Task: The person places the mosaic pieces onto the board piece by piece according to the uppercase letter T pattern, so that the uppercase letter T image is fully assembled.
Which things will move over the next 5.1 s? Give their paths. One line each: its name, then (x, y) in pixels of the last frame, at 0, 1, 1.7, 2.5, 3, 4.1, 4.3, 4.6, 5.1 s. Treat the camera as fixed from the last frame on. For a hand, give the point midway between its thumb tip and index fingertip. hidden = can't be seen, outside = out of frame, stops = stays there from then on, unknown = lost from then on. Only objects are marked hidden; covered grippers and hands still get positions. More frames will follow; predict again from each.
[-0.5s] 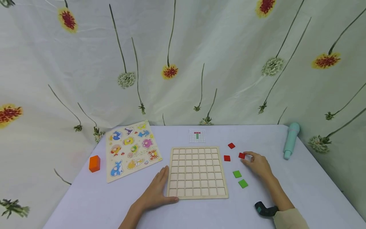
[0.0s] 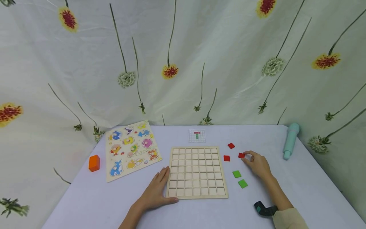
red square tile: (241, 155) (201, 158) (189, 156) stops
red square tile: (226, 158) (226, 158) (226, 158) (226, 158) hidden (227, 158) (227, 158) (227, 157) (218, 154)
right hand: (236, 156) (194, 158) (182, 155) (183, 155) (204, 156) (220, 158) (220, 158) (220, 157) (212, 154)

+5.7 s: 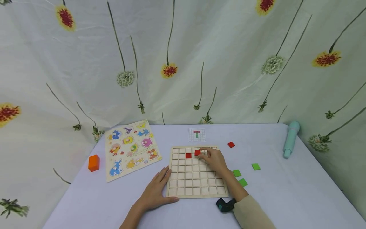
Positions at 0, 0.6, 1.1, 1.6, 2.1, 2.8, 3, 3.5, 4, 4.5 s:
red square tile: (231, 144) (231, 144) (231, 144) (231, 144) (231, 145) (231, 145) (231, 144) (228, 143) (213, 148) (203, 152)
right hand: (191, 152) (189, 154) (189, 155) (203, 151) (225, 144) (225, 145) (225, 145) (222, 144) (207, 149) (196, 152)

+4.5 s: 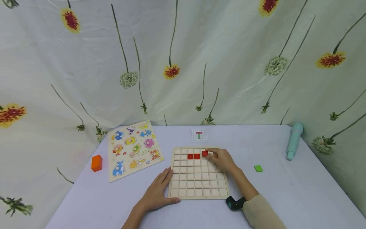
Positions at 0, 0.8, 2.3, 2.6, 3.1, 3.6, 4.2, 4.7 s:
green square tile: (239, 174) (239, 174) (239, 174) (239, 174) (239, 174) (236, 171) (208, 164) (198, 162)
right hand: (199, 153) (197, 155) (230, 171) (233, 173) (233, 174) (231, 170) (202, 164) (192, 161)

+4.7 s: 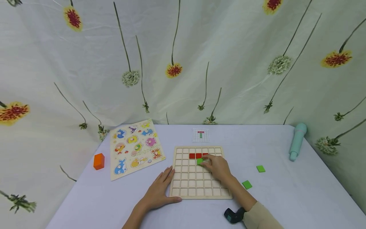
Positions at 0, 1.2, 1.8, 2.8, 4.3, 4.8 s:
green square tile: (247, 184) (247, 184) (247, 184) (247, 184) (212, 173) (200, 168)
right hand: (194, 160) (193, 161) (210, 175) (239, 184) (205, 173) (192, 168)

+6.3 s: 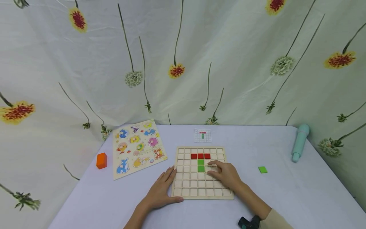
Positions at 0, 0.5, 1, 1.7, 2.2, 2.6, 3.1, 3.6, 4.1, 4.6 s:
green square tile: (263, 169) (263, 169) (263, 170) (263, 169) (263, 170) (263, 168) (240, 167) (211, 171) (202, 175) (201, 176)
right hand: (200, 168) (233, 168) (256, 169) (256, 169) (256, 170) (257, 167) (233, 168) (205, 172) (195, 176) (194, 176)

